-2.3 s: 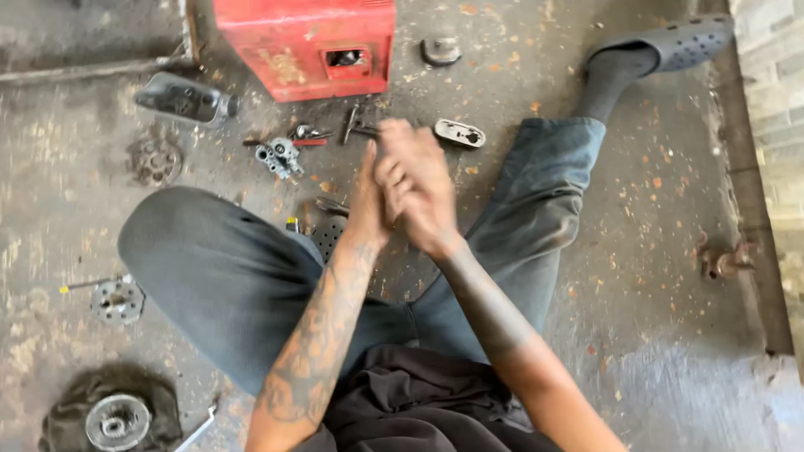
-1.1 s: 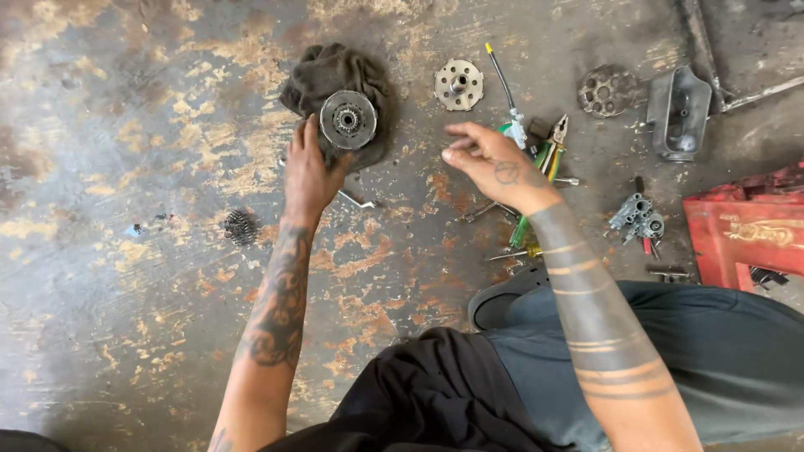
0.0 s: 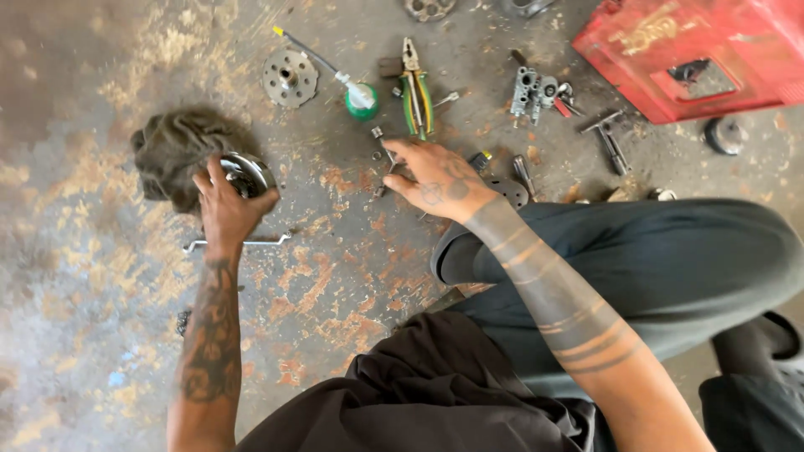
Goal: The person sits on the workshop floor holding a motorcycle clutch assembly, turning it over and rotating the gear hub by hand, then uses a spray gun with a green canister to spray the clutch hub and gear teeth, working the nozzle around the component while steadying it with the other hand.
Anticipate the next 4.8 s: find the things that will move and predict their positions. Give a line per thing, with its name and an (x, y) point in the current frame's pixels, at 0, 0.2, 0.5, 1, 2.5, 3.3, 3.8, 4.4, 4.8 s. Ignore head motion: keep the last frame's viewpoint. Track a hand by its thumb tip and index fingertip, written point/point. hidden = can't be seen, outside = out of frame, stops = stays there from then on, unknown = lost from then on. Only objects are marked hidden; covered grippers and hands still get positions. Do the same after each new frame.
round metal clutch assembly: (246, 177) (320, 174) (571, 165) outside outside (781, 323) (789, 314) (790, 332) outside
left hand: (277, 195)/(220, 155) (352, 204)/(304, 135) (606, 258)/(682, 107) outside outside outside outside outside outside
right hand: (390, 177)/(385, 143) (410, 170)/(416, 111) outside outside outside outside outside outside outside

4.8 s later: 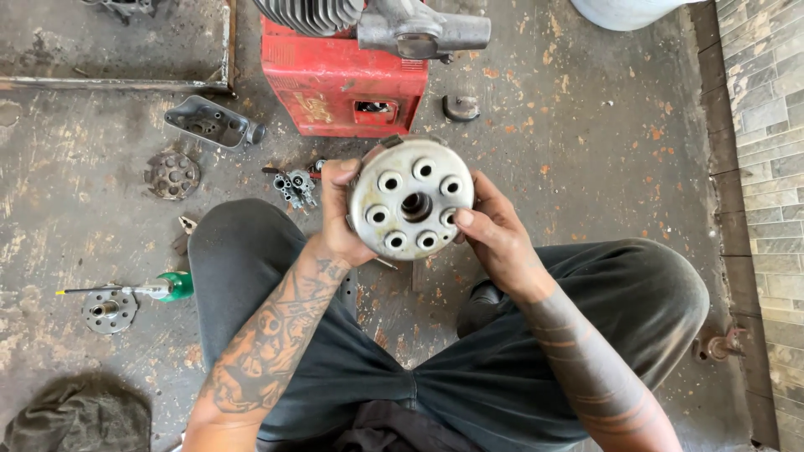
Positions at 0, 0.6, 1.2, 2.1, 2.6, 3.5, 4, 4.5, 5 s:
round metal clutch assembly: (412, 200) (439, 215) (420, 211) (466, 199) (465, 195) (468, 192) (468, 196) (463, 192) (499, 167)
left hand: (349, 157)/(396, 157) (389, 183)/(443, 188) (366, 174)/(427, 177) (407, 149)/(447, 158) (465, 202)/(456, 165) (437, 179)/(450, 149) (450, 201)/(448, 174) (454, 173)/(448, 164) (480, 184)/(477, 165)
right hand: (455, 213)/(437, 183) (472, 200)/(456, 182) (441, 209)/(438, 178) (468, 199)/(485, 187) (473, 203)/(488, 189) (486, 171)/(491, 168) (489, 191)/(493, 176) (486, 172)/(488, 173) (535, 151)/(535, 154)

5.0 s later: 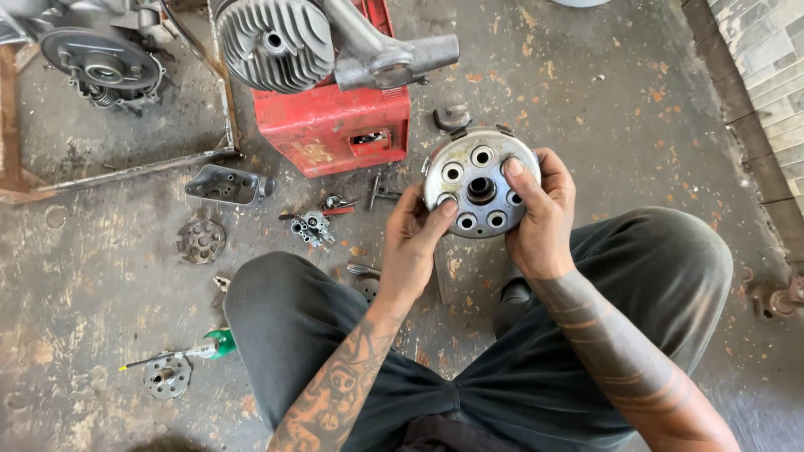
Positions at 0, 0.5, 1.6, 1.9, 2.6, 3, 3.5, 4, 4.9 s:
round metal clutch assembly: (481, 183) (494, 187) (467, 173) (464, 174) (466, 179) (459, 174) (453, 191) (453, 189) (455, 195)
left hand: (462, 205)/(460, 185) (463, 199)/(464, 186) (466, 223)/(441, 176) (453, 229)/(427, 177) (468, 227)/(434, 189) (458, 216)/(430, 180) (433, 205)/(425, 189) (437, 197)/(428, 188) (442, 181)/(427, 187)
right hand: (513, 161)/(516, 164) (509, 174)/(520, 164) (466, 231)/(485, 142) (475, 233)/(496, 157) (455, 233)/(484, 174) (452, 220)/(488, 170) (472, 208)/(478, 184) (471, 202)/(478, 181) (468, 180)/(477, 185)

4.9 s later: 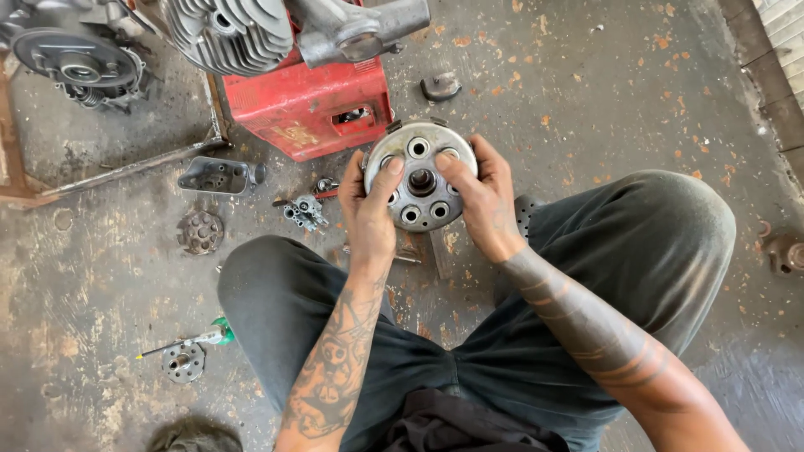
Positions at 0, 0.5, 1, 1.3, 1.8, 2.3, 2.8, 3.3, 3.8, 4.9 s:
round metal clutch assembly: (421, 176) (439, 177) (385, 179) (376, 188) (403, 190) (409, 170) (404, 163) (354, 158) (361, 180) (363, 192)
left hand: (405, 162)/(392, 169) (426, 182)/(413, 189) (358, 173)/(351, 164) (341, 179)/(345, 168) (363, 172)/(375, 158) (331, 153)/(374, 131) (332, 154)/(367, 124) (270, 150)/(331, 105) (281, 166)/(350, 127) (299, 156)/(348, 142)
right hand: (433, 159)/(444, 164) (424, 159)/(455, 161) (402, 197)/(397, 152) (397, 243)/(416, 168) (431, 220)/(429, 174) (430, 217)/(410, 183) (478, 128)/(477, 112) (386, 190)/(398, 134) (371, 216)/(387, 166) (365, 239)/(384, 193)

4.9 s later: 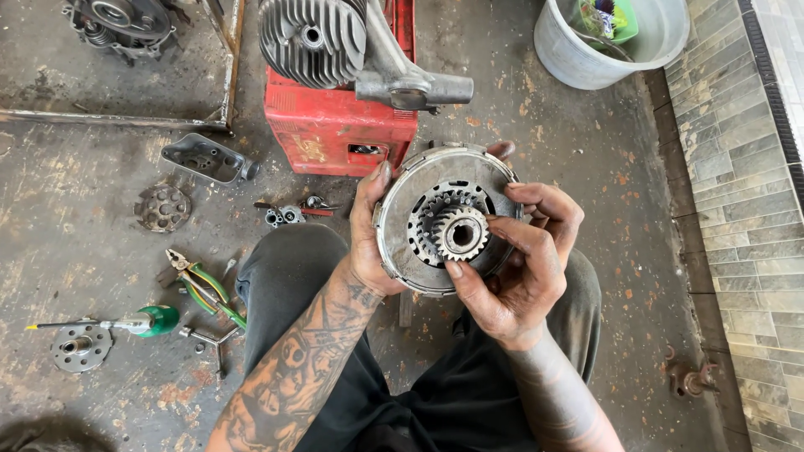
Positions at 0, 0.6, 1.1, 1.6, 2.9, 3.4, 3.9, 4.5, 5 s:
round metal clutch assembly: (447, 221) (448, 212) (450, 211) (443, 197) (443, 193) (440, 195) (445, 195) (444, 192) (443, 188)
left hand: (382, 171)/(433, 172) (379, 184)/(426, 170) (379, 188)/(424, 169) (376, 177)/(419, 159) (384, 174)/(429, 157) (394, 210)/(432, 172) (405, 184)/(455, 114) (409, 181)/(454, 117) (386, 169)/(426, 144)
right hand: (451, 265)/(484, 227) (459, 254)/(487, 215) (462, 252)/(492, 211) (460, 236)/(483, 190) (464, 230)/(484, 184) (461, 233)/(482, 187) (463, 232)/(483, 183) (466, 229)/(482, 181) (443, 251)/(485, 182)

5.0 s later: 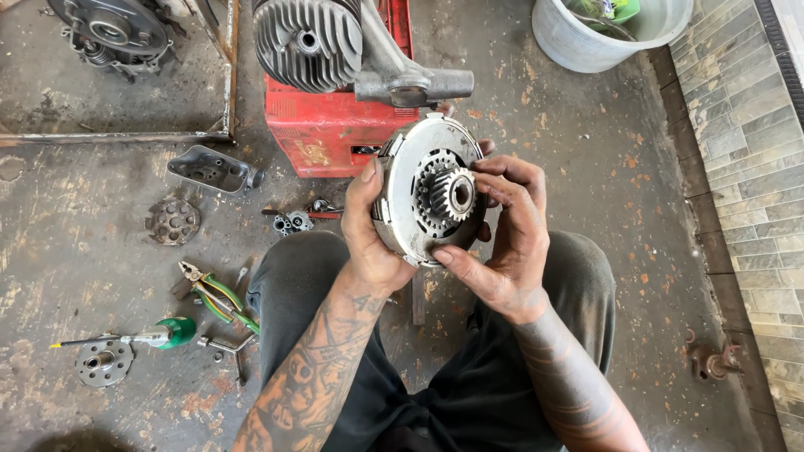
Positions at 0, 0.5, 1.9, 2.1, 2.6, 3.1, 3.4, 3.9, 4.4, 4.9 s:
round metal clutch assembly: (430, 191) (427, 194) (442, 212) (443, 212) (440, 208) (443, 210) (445, 212) (440, 216) (441, 221) (438, 225)
left hand: (370, 174)/(410, 146) (351, 165)/(419, 135) (379, 201)/(419, 177) (381, 200)/(417, 180) (410, 214)/(455, 208) (447, 281)/(453, 117) (461, 285)/(456, 121) (448, 285)/(456, 120) (447, 281)/(462, 118) (413, 255)/(456, 122)
right hand: (433, 256)/(472, 182) (446, 254)/(464, 182) (444, 259)/(482, 204) (446, 257)/(481, 202) (455, 251)/(479, 188) (453, 262)/(467, 193) (452, 259)/(467, 190) (448, 264)/(465, 194) (449, 268)/(469, 194) (454, 273)/(473, 202)

